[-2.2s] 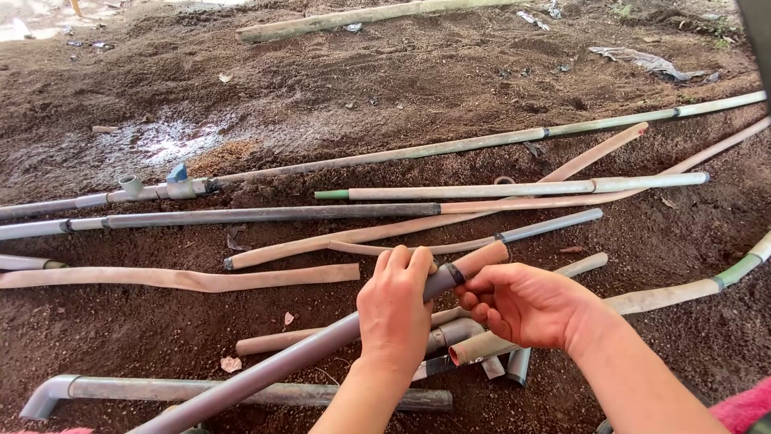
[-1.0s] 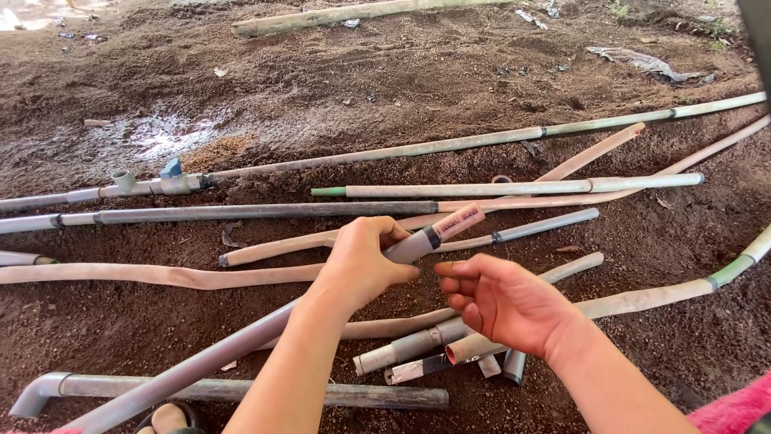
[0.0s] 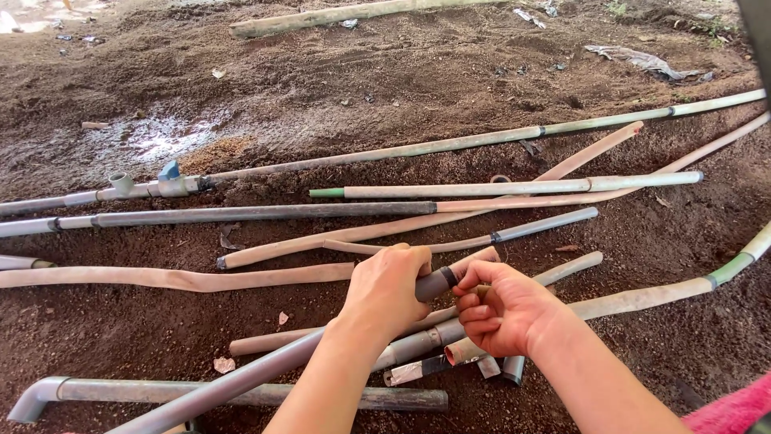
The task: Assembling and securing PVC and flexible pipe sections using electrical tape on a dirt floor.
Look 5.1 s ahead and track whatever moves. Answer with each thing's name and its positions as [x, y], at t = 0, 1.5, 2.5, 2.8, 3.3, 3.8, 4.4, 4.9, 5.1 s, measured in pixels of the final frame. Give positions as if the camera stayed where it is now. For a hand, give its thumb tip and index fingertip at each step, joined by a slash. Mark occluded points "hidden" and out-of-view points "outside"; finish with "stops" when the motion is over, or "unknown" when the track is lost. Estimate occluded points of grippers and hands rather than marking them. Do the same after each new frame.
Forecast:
gray PVC pipe with short orange hose stub: [283, 359] [283, 359] [266, 363] [256, 358] [265, 359] [275, 357] [272, 355] [294, 358] [293, 356]
right hand: [456, 286]/[457, 290] [456, 285]/[457, 290] [455, 286]/[455, 287] [451, 267]/[447, 275] [447, 269]/[443, 283] [457, 281]/[465, 280] [452, 277]/[447, 287] [461, 293]/[462, 297] [462, 291]/[458, 293]

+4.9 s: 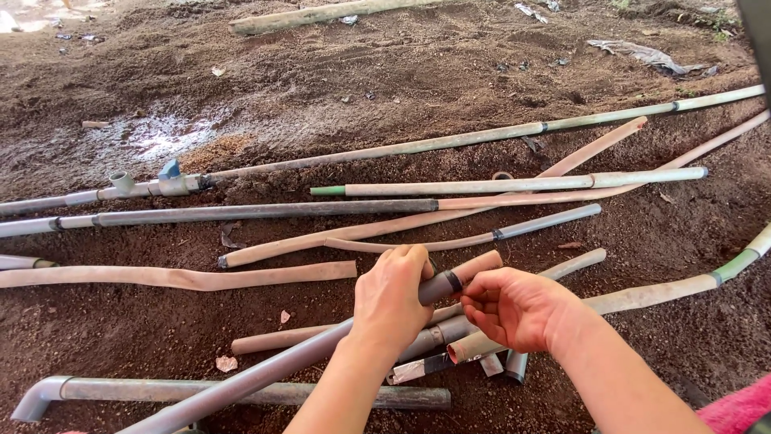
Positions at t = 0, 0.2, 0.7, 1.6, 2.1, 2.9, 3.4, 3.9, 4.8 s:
gray PVC pipe with short orange hose stub: [295, 358] [294, 357] [286, 361] [269, 359] [250, 361] [253, 379] [250, 313] [269, 327] [269, 327]
black electrical tape roll: [431, 266] [429, 265] [425, 262] hidden hidden hidden [262, 314] [283, 304] [325, 285]
short beige PVC elbow assembly: [431, 338] [431, 338] [431, 338] [431, 338] [431, 338] [431, 338] [431, 338] [431, 338] [399, 317]
left hand: [420, 312]/[424, 282] [420, 307]/[424, 278] [425, 306]/[422, 275] [432, 276]/[423, 290] [414, 253]/[418, 279] [215, 411]/[220, 411] [239, 329]/[249, 333] [334, 323]/[323, 330] [343, 291]/[342, 290]
right hand: [463, 292]/[464, 296] [464, 290]/[460, 292] [456, 288]/[461, 286] [459, 279]/[461, 272] [468, 288]/[448, 299] [465, 287]/[477, 287] [460, 286]/[470, 294] [470, 322]/[459, 321] [467, 335]/[459, 336]

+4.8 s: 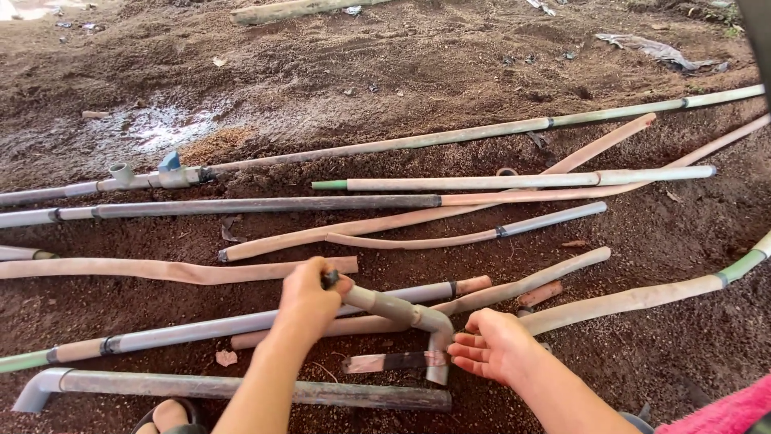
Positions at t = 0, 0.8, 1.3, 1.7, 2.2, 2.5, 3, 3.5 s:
black electrical tape roll: [329, 278] [261, 254] [340, 291] [400, 320] [387, 314] [379, 310] [366, 304] hidden
short beige PVC elbow assembly: [404, 312] [349, 280] [307, 279] [301, 285] stops
rusty hacksaw: [407, 360] [406, 329] [405, 390] [422, 378] [562, 344] [552, 365] hidden hidden
dirty gray PVC pipe with elbow end: [229, 387] [229, 387] [229, 387] [229, 387] [229, 387] [235, 352] [233, 362] [233, 362]
thick tan hose with green end: [626, 301] [626, 301] [626, 301] [626, 301] [626, 301] [626, 301] [630, 312] [614, 272]
off-white pipe section: [765, 245] [765, 245] [765, 245] [765, 245] [765, 245] [765, 245] [765, 245] outside
left hand: [347, 285]/[345, 284] [279, 250]/[273, 256] [230, 281]/[209, 307] [411, 332]/[392, 323] [340, 390]/[317, 392] [269, 390]/[295, 385] [366, 300]/[368, 307] [445, 401]/[424, 360]
right hand: [471, 331]/[463, 331] [430, 335]/[443, 334] [439, 355]/[436, 357] [467, 348]/[461, 349] [496, 373]/[491, 379] [480, 393]/[486, 388] [470, 327]/[465, 360] [409, 281]/[397, 289]

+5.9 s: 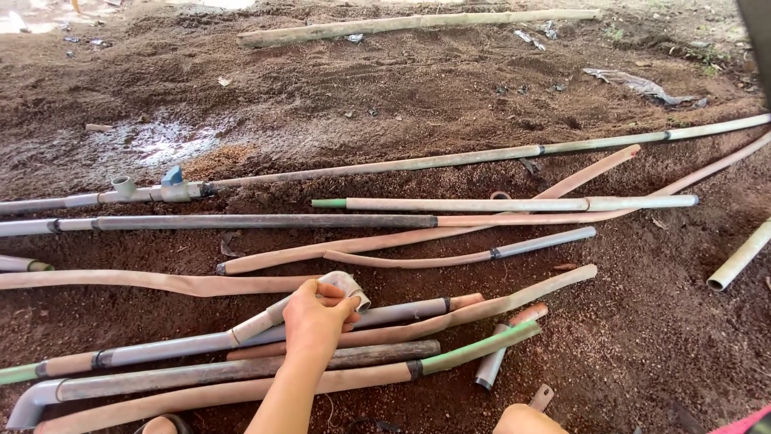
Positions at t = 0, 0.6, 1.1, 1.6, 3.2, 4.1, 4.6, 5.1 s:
short beige PVC elbow assembly: [283, 310] [295, 300] stops
rusty hacksaw: [541, 399] [526, 395] [500, 391] [455, 348] [453, 327] hidden hidden hidden
thin tan hose with blue-gray pipe end: [490, 254] [490, 254] [490, 254] [490, 254] [363, 311] [369, 330] stops
long dark pipe with elbow and orange hose: [308, 222] [308, 222] [308, 222] [308, 222] [308, 222] [308, 222] [303, 220] [319, 248]
left hand: [355, 300]/[342, 301] [369, 336]/[375, 335] [374, 350]/[381, 352] [318, 297]/[325, 286] [77, 298]/[50, 303] [302, 256]/[294, 259] [290, 227]/[278, 215] [304, 258]/[293, 248]

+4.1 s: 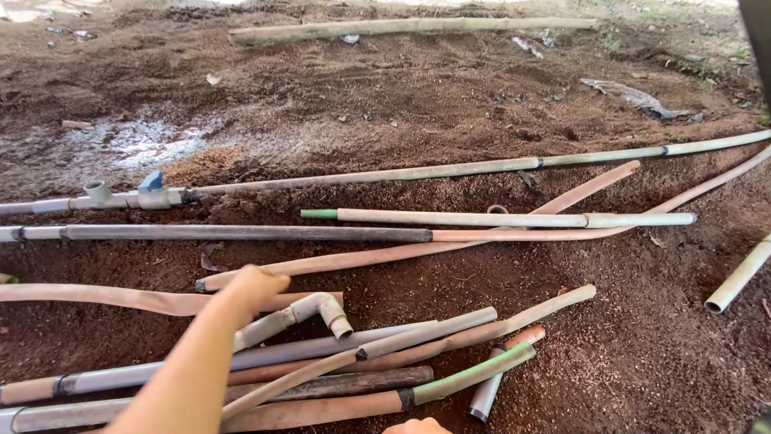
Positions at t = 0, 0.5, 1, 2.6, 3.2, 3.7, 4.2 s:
long dark pipe with elbow and orange hose: [293, 233] [291, 235] [308, 270] [582, 337] [614, 417] [632, 407] [696, 421]
left hand: [289, 277]/[280, 279] [277, 243]/[265, 229] [290, 281]/[279, 268] [168, 311]/[210, 334] [178, 264]/[203, 298] [248, 312]/[247, 361] [294, 271]/[308, 286]

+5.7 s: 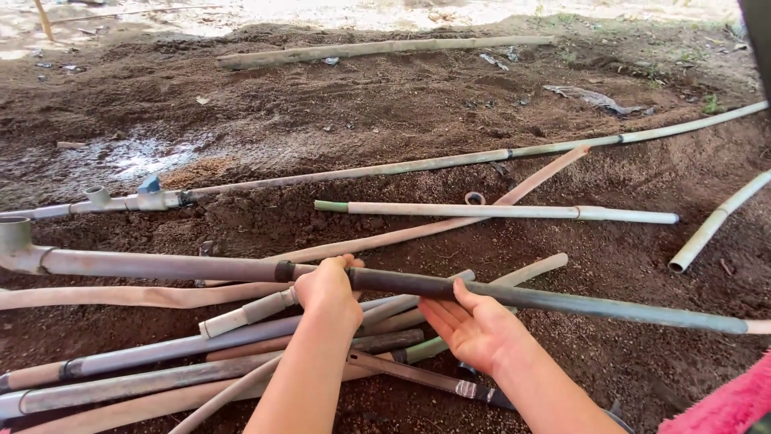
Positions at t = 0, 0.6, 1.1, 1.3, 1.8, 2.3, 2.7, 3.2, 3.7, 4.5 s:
long dark pipe with elbow and orange hose: [584, 306] [430, 325] [335, 302] [289, 326] [142, 327] [146, 325] [118, 339] [121, 347] [115, 373] [25, 403]
left hand: [349, 260]/[337, 264] [92, 309]/[127, 322] [230, 317]/[203, 317] [178, 338]/[165, 320] [380, 275]/[360, 302] [326, 254]/[327, 291] [249, 296]/[226, 291] [208, 288]/[233, 312] [251, 359]/[246, 343] [296, 350]/[276, 343]
right hand: [454, 280]/[439, 285] [520, 303]/[516, 316] [452, 265]/[450, 285] [510, 297]/[507, 294] [388, 283]/[375, 295] [417, 268]/[404, 274] [407, 294]/[399, 290] [404, 291]/[401, 288] [445, 283]/[436, 280] [489, 277]/[476, 270]

